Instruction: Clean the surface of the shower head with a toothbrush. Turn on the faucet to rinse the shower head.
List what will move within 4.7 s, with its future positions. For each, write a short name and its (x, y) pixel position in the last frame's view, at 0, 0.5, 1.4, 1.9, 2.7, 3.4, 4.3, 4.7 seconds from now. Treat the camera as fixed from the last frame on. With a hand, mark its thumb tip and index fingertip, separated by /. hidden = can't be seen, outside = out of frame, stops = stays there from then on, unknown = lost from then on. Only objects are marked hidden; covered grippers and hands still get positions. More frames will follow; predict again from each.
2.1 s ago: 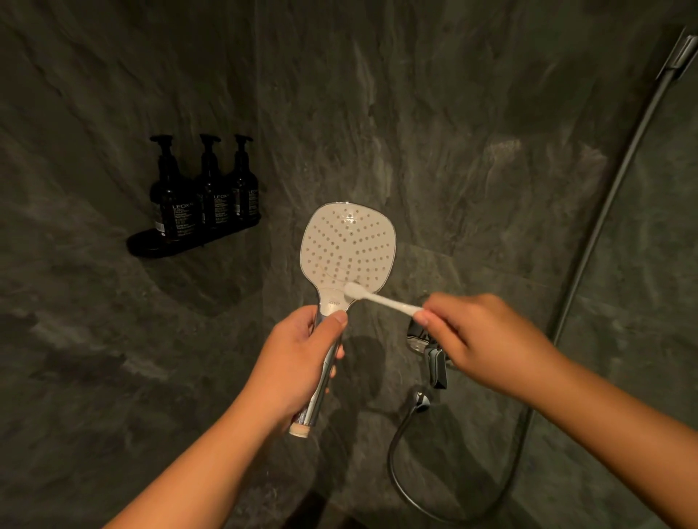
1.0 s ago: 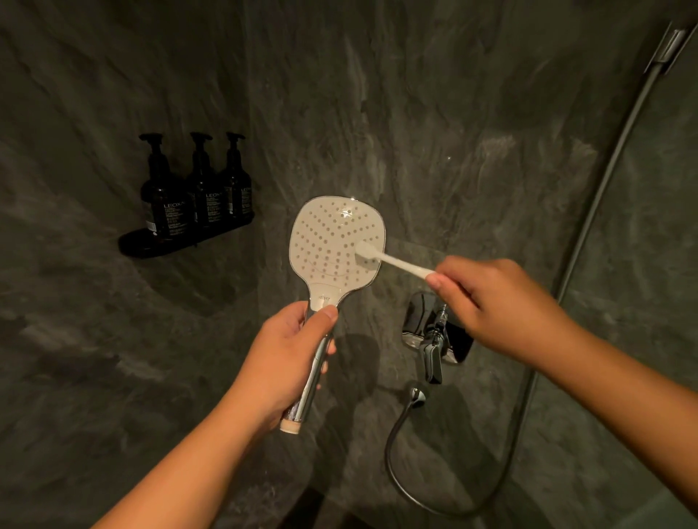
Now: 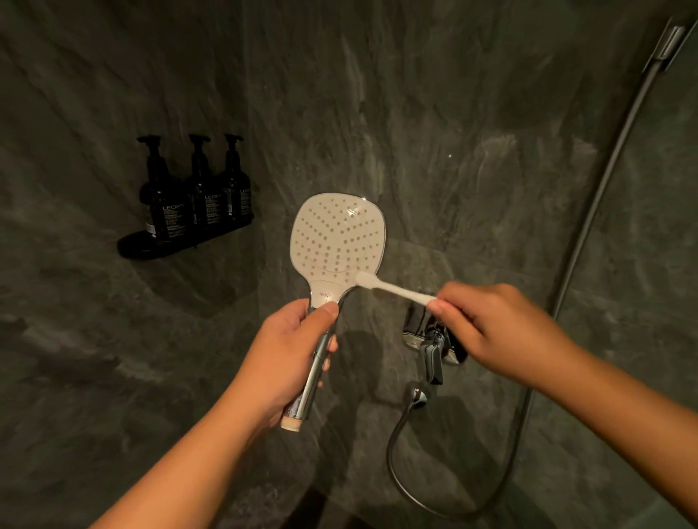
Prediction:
white and chrome shower head: (334, 260) (329, 263) (161, 276) (36, 279) (42, 277) (50, 275) (333, 274) (556, 249)
white toothbrush: (418, 298) (426, 265) (254, 238) (145, 185) (128, 190) (136, 195) (136, 195) hidden
left hand: (335, 303)/(335, 326) (330, 308)/(328, 333) (169, 312)/(175, 333) (46, 318)/(58, 334) (49, 313)/(60, 325) (59, 311)/(69, 326) (307, 299)/(334, 314) (488, 247)/(483, 255)
right hand: (434, 305)/(443, 317) (438, 275)/(447, 292) (257, 243)/(247, 247) (141, 190)/(144, 193) (128, 196)/(138, 201) (139, 207)/(153, 216) (318, 299)/(309, 295) (540, 268)/(528, 272)

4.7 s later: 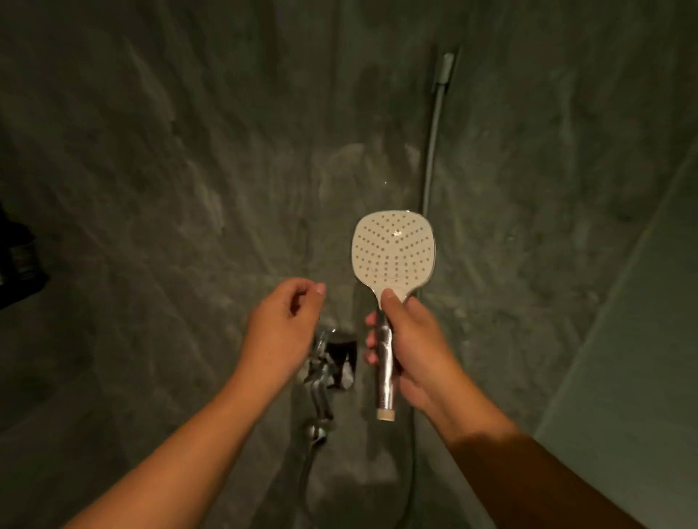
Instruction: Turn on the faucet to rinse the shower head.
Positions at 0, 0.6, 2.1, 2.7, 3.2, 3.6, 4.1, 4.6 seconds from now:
white and chrome shower head: (393, 270) (511, 174) (447, 282) (408, 383) (402, 411) (400, 415) (404, 422) (403, 425)
metal shower hose: (429, 180) (429, 225) (413, 338) (392, 432) (388, 457) stops
left hand: (323, 283)/(324, 291) (439, 134)/(433, 147) (405, 281)/(414, 297) (347, 391)/(351, 403) (316, 392)/(327, 405) (316, 387)/(325, 400) (315, 386)/(322, 409) (319, 392)/(322, 397)
right hand: (382, 293)/(373, 298) (498, 191)/(486, 198) (412, 308)/(403, 292) (385, 410)/(383, 416) (380, 435)/(383, 439) (381, 439)/(384, 441) (385, 446)/(389, 447) (385, 451)/(388, 453)

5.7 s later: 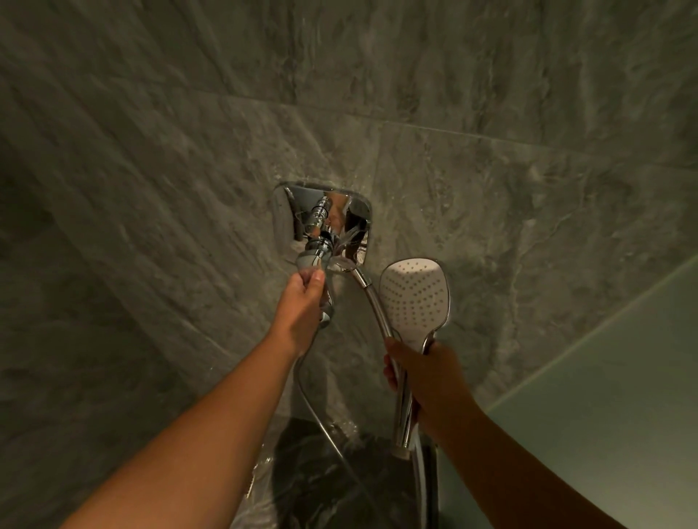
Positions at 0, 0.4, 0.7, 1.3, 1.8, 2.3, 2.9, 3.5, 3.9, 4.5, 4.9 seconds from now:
white and chrome shower head: (414, 316) (384, 307) (314, 302) (209, 284) (174, 285) (178, 276) (175, 272) (178, 271) (170, 270) (171, 265) (168, 264)
metal shower hose: (389, 338) (359, 332) (290, 356) outside outside outside outside outside outside outside outside
left hand: (320, 273)/(323, 278) (320, 280)/(332, 303) (251, 277)/(271, 289) (109, 293)/(121, 329) (108, 286)/(88, 317) (120, 258)/(102, 294) (127, 252)/(106, 290) (140, 267)/(119, 301) (120, 257)/(102, 295) (93, 259)/(73, 300) (109, 254)/(91, 292)
right hand: (388, 343)/(390, 344) (357, 338)/(361, 339) (284, 336)/(286, 348) (215, 314)/(222, 318) (187, 307)/(187, 330) (190, 294)/(188, 318) (187, 290)/(187, 312) (187, 291)/(183, 314) (188, 288)/(184, 313) (188, 285)/(183, 311) (185, 283)/(180, 310)

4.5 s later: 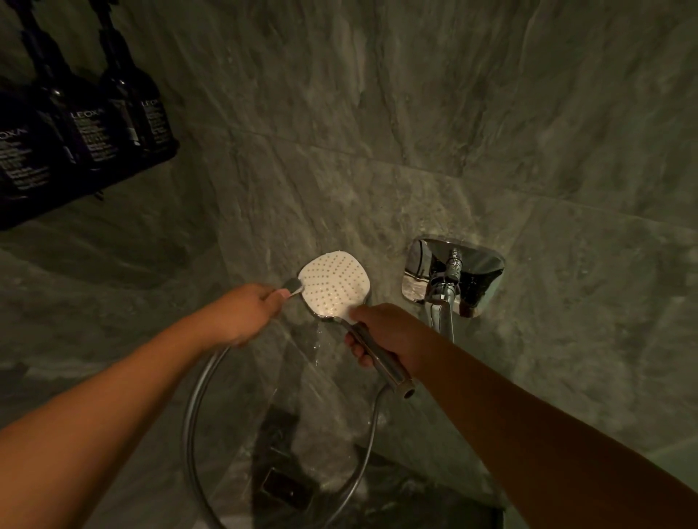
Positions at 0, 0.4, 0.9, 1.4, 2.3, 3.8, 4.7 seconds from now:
white and chrome shower head: (338, 297) (335, 295) (338, 295) (343, 292) (344, 280) (588, 352) (556, 341)
metal shower hose: (190, 431) (201, 424) (216, 408) (221, 408) (217, 424) (548, 394) (526, 382)
left hand: (289, 286)/(274, 316) (302, 284)/(289, 312) (313, 259)/(299, 291) (310, 258)/(297, 288) (313, 288)/(302, 314) (455, 332)/(446, 332) (441, 337)/(435, 339)
right hand: (349, 315)/(344, 336) (346, 312)/(341, 335) (348, 310)/(344, 332) (355, 307)/(350, 328) (353, 298)/(349, 319) (545, 372)/(547, 363) (523, 363)/(526, 353)

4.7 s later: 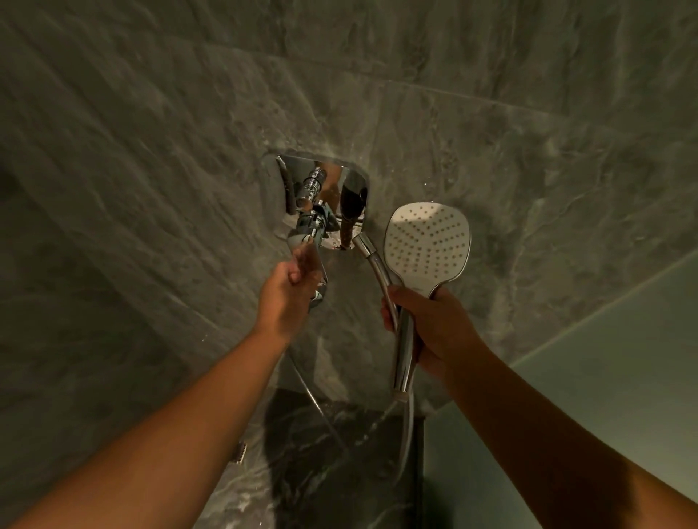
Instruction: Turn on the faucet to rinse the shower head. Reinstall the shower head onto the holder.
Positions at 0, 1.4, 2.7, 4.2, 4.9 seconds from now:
white and chrome shower head: (423, 263) (193, 35) hidden hidden hidden
metal shower hose: (394, 311) (98, 520) outside outside outside
chrome faucet lever: (309, 253) hidden (287, 266) stops
left hand: (315, 275)/(304, 278) (52, 221)/(112, 261) unknown
right hand: (389, 291)/(397, 280) (142, 121)/(142, 122) unknown

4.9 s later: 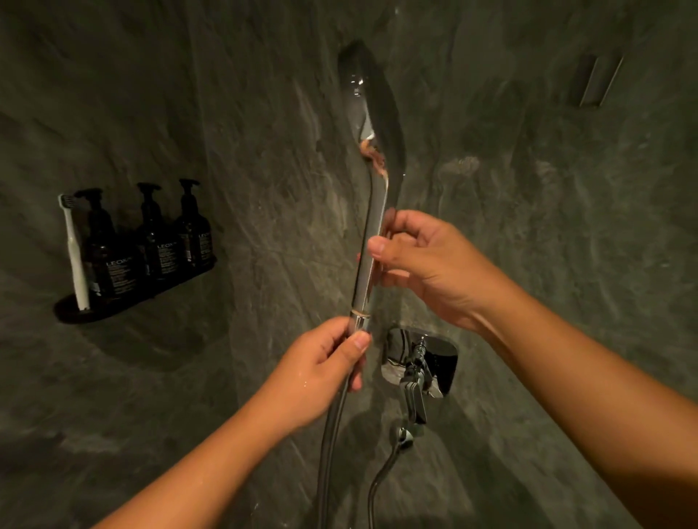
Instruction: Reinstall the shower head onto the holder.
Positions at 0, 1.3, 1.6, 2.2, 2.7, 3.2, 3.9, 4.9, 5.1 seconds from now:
white and chrome shower head: (374, 153) (428, 160) (424, 152) (433, 155) (415, 156) (405, 159) (453, 180) (447, 161) (412, 164)
metal shower hose: (328, 442) (346, 455) (353, 454) (350, 462) (358, 474) (361, 480) (369, 481) (359, 479) (362, 487)
left hand: (369, 333)/(362, 350) (379, 348)/(374, 367) (385, 348)/(380, 366) (389, 352)/(384, 379) (397, 365)/(389, 382) (399, 366)/(393, 386) (408, 368)/(403, 387) (400, 362)/(396, 377) (400, 366)/(393, 380)
right hand: (366, 247)/(368, 233) (387, 255)/(377, 235) (393, 246)/(380, 229) (386, 242)/(390, 239) (409, 266)/(384, 238) (397, 257)/(395, 241) (401, 248)/(422, 259) (393, 257)/(398, 237) (382, 257)/(386, 247)

